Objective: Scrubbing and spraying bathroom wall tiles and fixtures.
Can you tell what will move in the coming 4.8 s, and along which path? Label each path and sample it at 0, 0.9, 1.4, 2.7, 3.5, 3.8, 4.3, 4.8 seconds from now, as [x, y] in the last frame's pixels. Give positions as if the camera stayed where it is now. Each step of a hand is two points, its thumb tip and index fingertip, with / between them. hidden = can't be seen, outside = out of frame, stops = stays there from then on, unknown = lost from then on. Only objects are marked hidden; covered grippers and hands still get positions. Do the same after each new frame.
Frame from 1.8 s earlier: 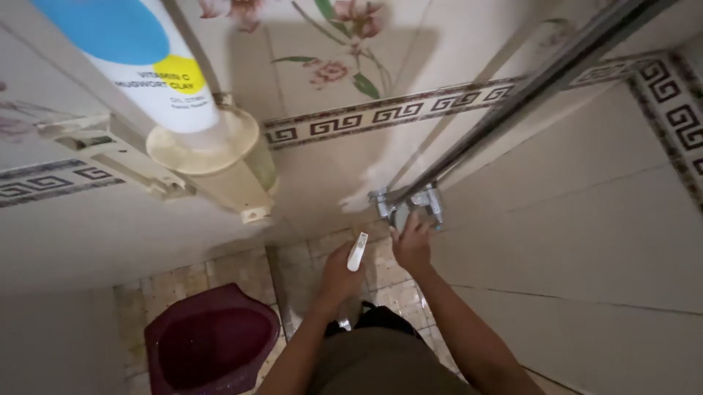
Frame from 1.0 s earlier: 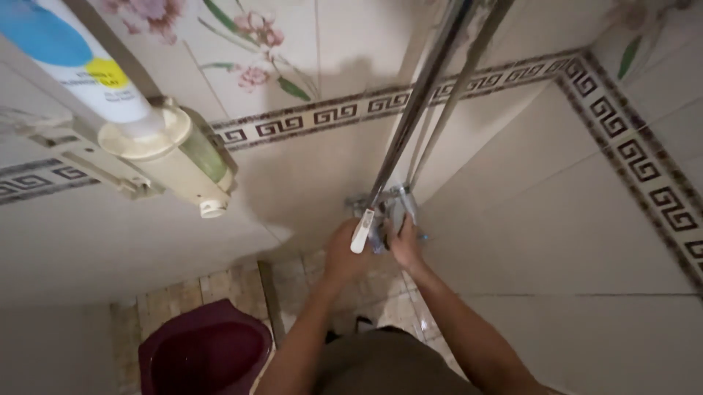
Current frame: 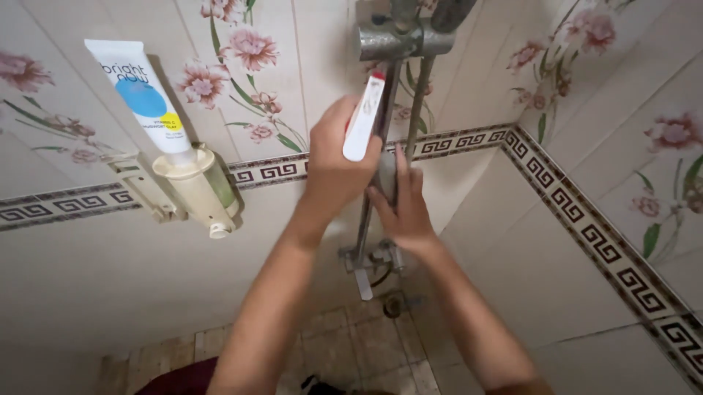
spray bottle with white and red trigger head: [364, 121] [290, 200] [282, 211] [287, 231] [316, 85] [299, 122] [297, 137] [291, 144]
gray scrub brush: [388, 176] [354, 204] [374, 125] [336, 241] [392, 43] [336, 57] outside [353, 53]
left hand: [371, 133]/[369, 104] [308, 206]/[305, 183] [298, 219]/[298, 196] [298, 238]/[299, 217] [324, 100]/[316, 73] [312, 135]/[312, 107] [311, 147]/[312, 120] [306, 154]/[308, 129]
right hand: [373, 192]/[402, 149] [345, 217]/[367, 187] [359, 132]/[397, 100] [336, 258]/[322, 243] [377, 73]/[409, 17] [330, 77]/[339, 22] [325, 39]/outside [355, 71]/[361, 10]

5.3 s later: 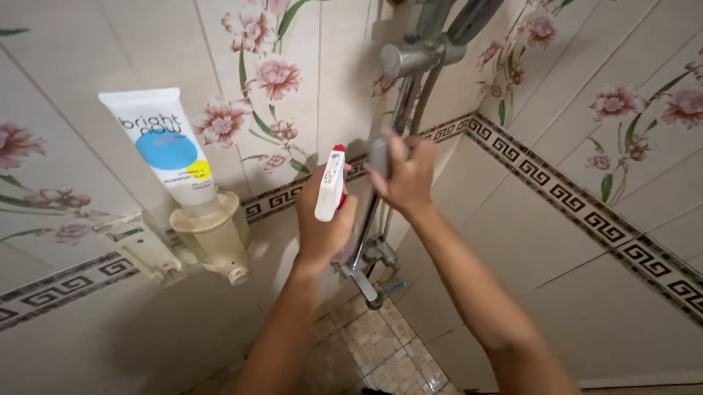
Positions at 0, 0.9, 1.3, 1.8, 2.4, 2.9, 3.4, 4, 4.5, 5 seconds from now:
spray bottle with white and red trigger head: [331, 187] [327, 199] [326, 199] [322, 203] [316, 212] [306, 226] [276, 219] [233, 314] [239, 306] [254, 300]
gray scrub brush: [380, 157] [394, 162] [397, 146] [409, 124] [385, 201] [367, 180] [351, 213] [259, 138] [241, 78] [299, 212]
left hand: [348, 195]/[348, 169] [342, 205]/[343, 181] [342, 205]/[339, 180] [339, 208]/[334, 183] [334, 216]/[331, 192] [326, 226]/[323, 201] [293, 220]/[288, 203] [252, 309]/[242, 282] [259, 302]/[250, 275] [273, 298]/[266, 273]
right hand: [367, 166]/[390, 129] [403, 137]/[391, 160] [407, 115]/[399, 143] [417, 102]/[397, 115] [391, 200]/[391, 182] [355, 195]/[364, 163] [340, 227]/[356, 188] [259, 152]/[252, 114] [231, 99]/[229, 47] [289, 219]/[308, 191]

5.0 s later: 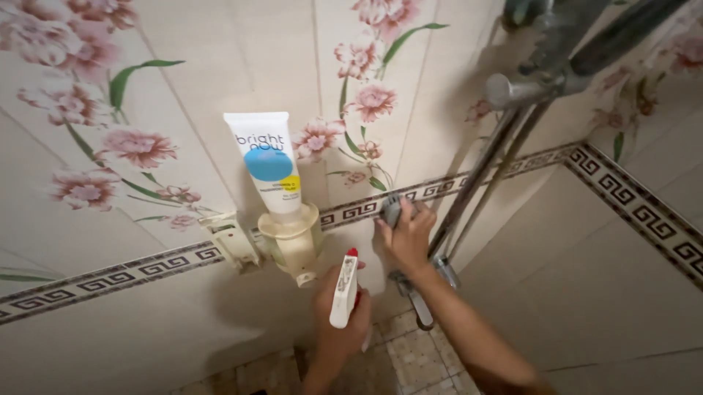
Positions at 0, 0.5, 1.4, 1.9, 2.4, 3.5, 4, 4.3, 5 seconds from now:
spray bottle with white and red trigger head: [345, 292] [340, 291] [337, 298] [235, 272] [242, 241] [388, 242] [367, 266] [353, 274] [325, 292]
gray scrub brush: [392, 211] hidden hidden [354, 166] hidden [398, 228] [423, 85] [370, 163] [368, 99]
left hand: [362, 293]/[360, 267] [366, 295]/[362, 267] [357, 295]/[356, 269] [285, 333]/[267, 293] [295, 247]/[289, 185] [403, 249]/[402, 218] [382, 267]/[373, 239] [369, 274]/[362, 243] [345, 291]/[337, 259]

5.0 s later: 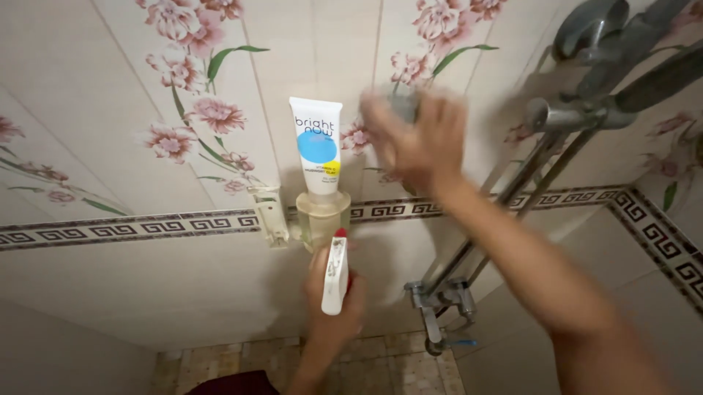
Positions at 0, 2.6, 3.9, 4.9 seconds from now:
spray bottle with white and red trigger head: [335, 275] [202, 181] [211, 227] [298, 287]
gray scrub brush: [400, 111] outside [375, 157] [429, 37]
left hand: [354, 278]/[351, 248] [244, 188]/[239, 154] [248, 228]/[241, 203] [325, 296]/[327, 267]
right hand: [379, 125]/[376, 100] outside [368, 185]/[360, 142] [442, 37]/outside

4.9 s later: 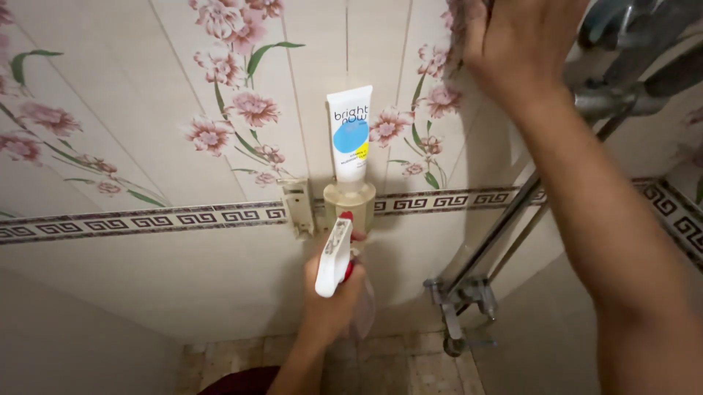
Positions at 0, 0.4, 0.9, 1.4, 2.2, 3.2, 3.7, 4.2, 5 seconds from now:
spray bottle with white and red trigger head: [335, 259] [358, 265] [409, 292] [416, 320] [397, 320] [352, 313] [351, 313] [329, 320] [333, 323]
gray scrub brush: [461, 27] [416, 227] [479, 113] [427, 230] [417, 256] [405, 276] [385, 288] [421, 251] [426, 272]
left hand: [360, 268]/[362, 241] [383, 265]/[379, 243] [431, 292]/[427, 271] [434, 322]/[426, 301] [414, 325]/[408, 303] [368, 324]/[370, 307] [363, 322]/[365, 304] [342, 326]/[346, 309] [344, 332]/[347, 313]
right hand: [473, 27]/outside [428, 234]/[402, 226] [468, 121]/[477, 94] [441, 245]/[420, 237] [422, 267]/[406, 261] [392, 285]/[412, 268] [378, 288]/[390, 283] [415, 248]/[443, 251] [421, 264]/[439, 271]

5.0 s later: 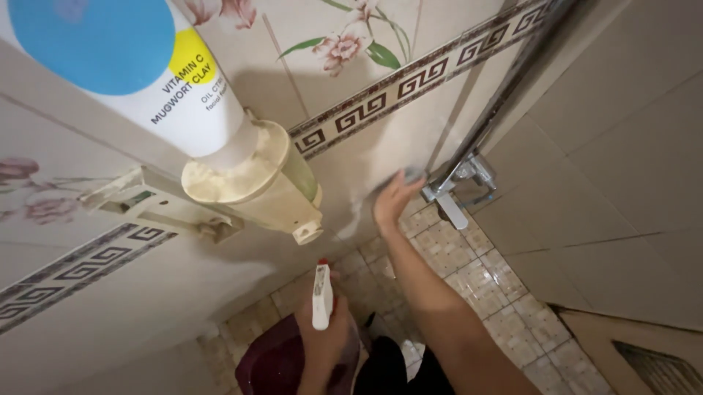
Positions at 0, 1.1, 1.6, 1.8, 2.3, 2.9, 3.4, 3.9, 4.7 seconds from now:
spray bottle with white and red trigger head: [322, 296] [317, 308] [311, 300] [312, 302] [344, 314] [383, 345] [404, 359] [378, 386] [429, 301]
gray scrub brush: [409, 177] [422, 172] [353, 153] [350, 196] [362, 105] [376, 192] [382, 218] [386, 131] [427, 181]
left hand: [340, 299]/[334, 277] [337, 309]/[328, 287] [331, 299]/[317, 281] [330, 303]/[311, 283] [358, 311]/[343, 297] [399, 341]/[383, 328] [417, 352]/[400, 341] [395, 384]/[375, 368] [443, 296]/[437, 290]
right hand: [400, 170]/[424, 168] [425, 160]/[452, 164] [349, 169]/[352, 137] [361, 207]/[338, 208] [355, 132]/[370, 80] [389, 198]/[368, 201] [391, 220]/[371, 224] [380, 149]/[405, 106] [439, 186]/[422, 180]

